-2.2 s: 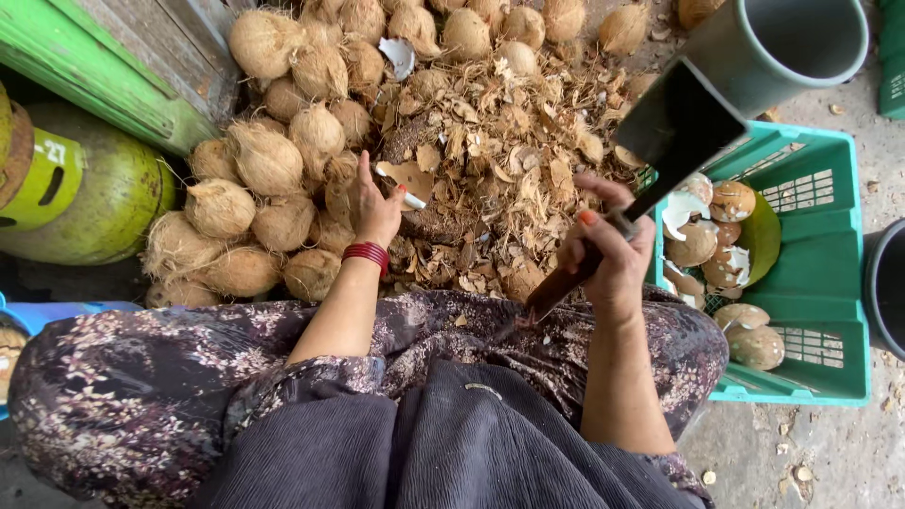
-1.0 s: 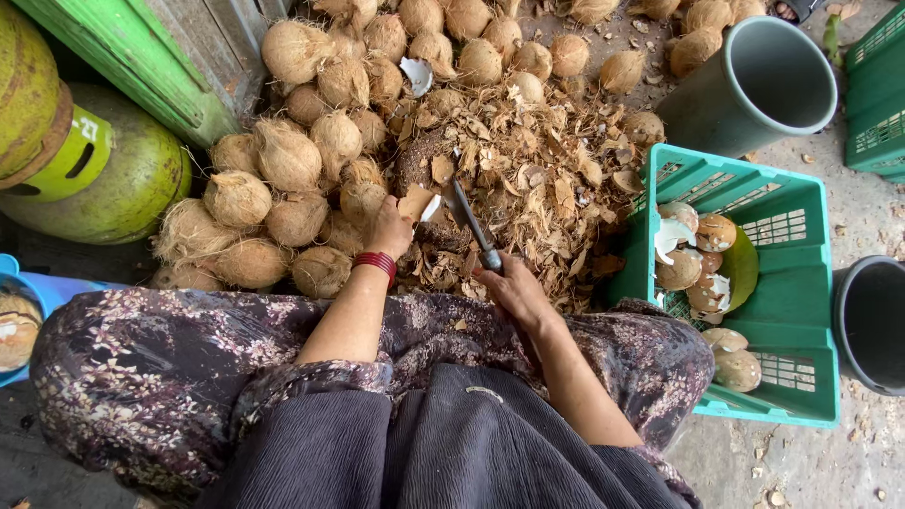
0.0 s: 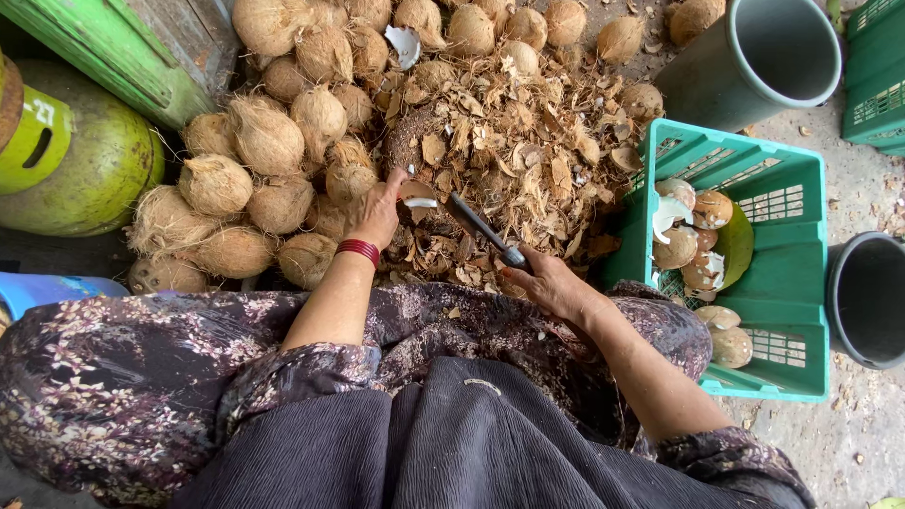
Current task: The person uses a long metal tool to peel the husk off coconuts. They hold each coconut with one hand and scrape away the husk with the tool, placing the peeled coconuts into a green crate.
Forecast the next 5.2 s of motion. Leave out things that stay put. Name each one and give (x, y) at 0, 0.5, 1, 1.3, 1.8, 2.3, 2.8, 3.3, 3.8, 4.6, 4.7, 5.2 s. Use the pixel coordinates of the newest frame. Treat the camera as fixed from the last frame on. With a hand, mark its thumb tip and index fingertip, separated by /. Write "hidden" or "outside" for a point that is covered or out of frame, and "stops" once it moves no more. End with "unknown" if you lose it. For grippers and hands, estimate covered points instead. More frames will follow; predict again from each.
cleaver with wooden handle: (512, 256) (502, 245) (501, 246) (504, 245) (502, 247) (484, 251) (484, 249) (505, 231) (487, 245) (635, 204) (655, 219) (766, 234)
large coconut shell piece: (417, 195) (416, 196) (419, 197) (421, 198) (424, 199) (420, 188) (415, 181) (420, 183) (414, 163) (436, 157) stops
left hand: (376, 200)/(402, 179) (379, 202)/(401, 177) (381, 206)/(404, 177) (384, 206)/(407, 172) (390, 203)/(402, 171) (396, 179)/(399, 179) (391, 185)/(392, 180) (399, 186)/(399, 179) (389, 180)/(386, 156) (401, 249)/(410, 241) (411, 248)/(414, 246) (614, 239)/(628, 218)
right hand: (504, 272)/(508, 271) (495, 255)/(504, 263) (494, 252)/(503, 258) (496, 250)/(501, 249) (495, 246)/(502, 268) (480, 246)/(477, 274) (486, 244)/(478, 270) (498, 226)/(500, 253) (491, 239)/(478, 264) (649, 205)/(611, 215) (673, 217)/(633, 223) (776, 245)/(732, 227)

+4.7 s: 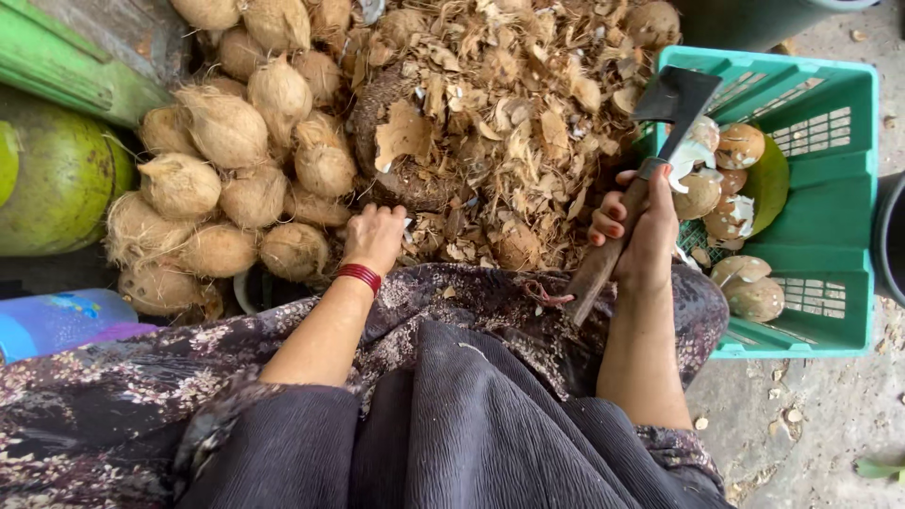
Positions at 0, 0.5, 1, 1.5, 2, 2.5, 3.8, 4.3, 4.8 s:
cleaver with wooden handle: (651, 170) (786, 177) (661, 158) (643, 147) (602, 149) (545, 160) (486, 201) (514, 187) (594, 161)
large coconut shell piece: (402, 134) (402, 134) (402, 134) (402, 134) (402, 134) (402, 134) (352, 126) (412, 114) hidden
left hand: (390, 224)/(393, 221) (605, 196)/(621, 171) (445, 308)/(471, 289) (416, 235)/(463, 210) (380, 213)/(363, 194) (387, 239)/(395, 206) (325, 138)/(320, 146) (392, 139)/(387, 139) (540, 103)/(552, 75)
right hand: (672, 166)/(625, 177) (798, 191)/(744, 171) (676, 163)/(632, 163) (656, 153)/(616, 157) (610, 146)/(576, 160) (544, 153)/(525, 172) (481, 232)/(489, 204) (499, 215)/(512, 210) (564, 177)/(582, 164)

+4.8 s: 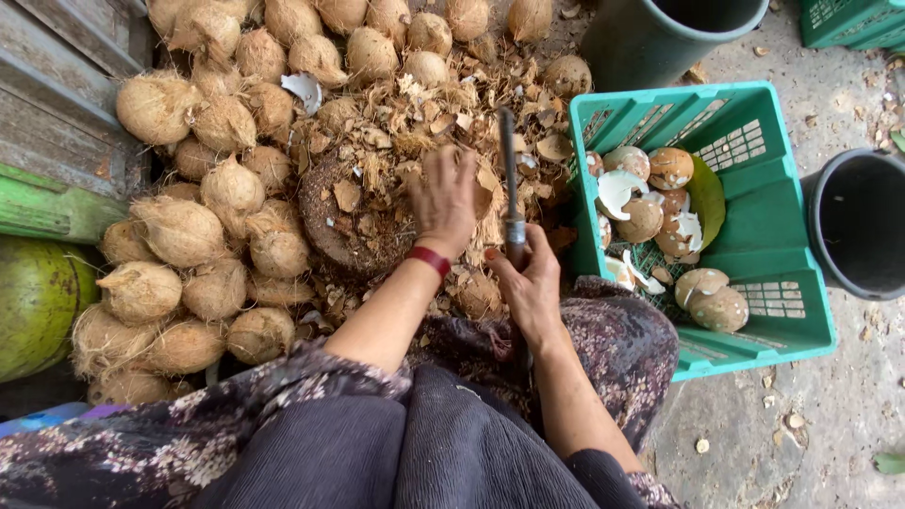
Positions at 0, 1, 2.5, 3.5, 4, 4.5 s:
cleaver with wooden handle: (515, 233) (484, 232) (408, 281) (412, 249) (413, 243) (418, 250)
small coconut piece with white flesh: hidden (370, 206) (335, 244) (344, 245) stops
left hand: (466, 183)/(469, 158) (364, 211)/(351, 203) (322, 243)/(314, 243) (322, 245)/(328, 244) (318, 254)/(329, 235) (331, 246)/(336, 235)
right hand: (490, 253)/(506, 237) (462, 252)/(470, 248) (407, 309)/(409, 274) (402, 264)/(420, 252) (398, 256)/(427, 257) (401, 261)/(431, 252)

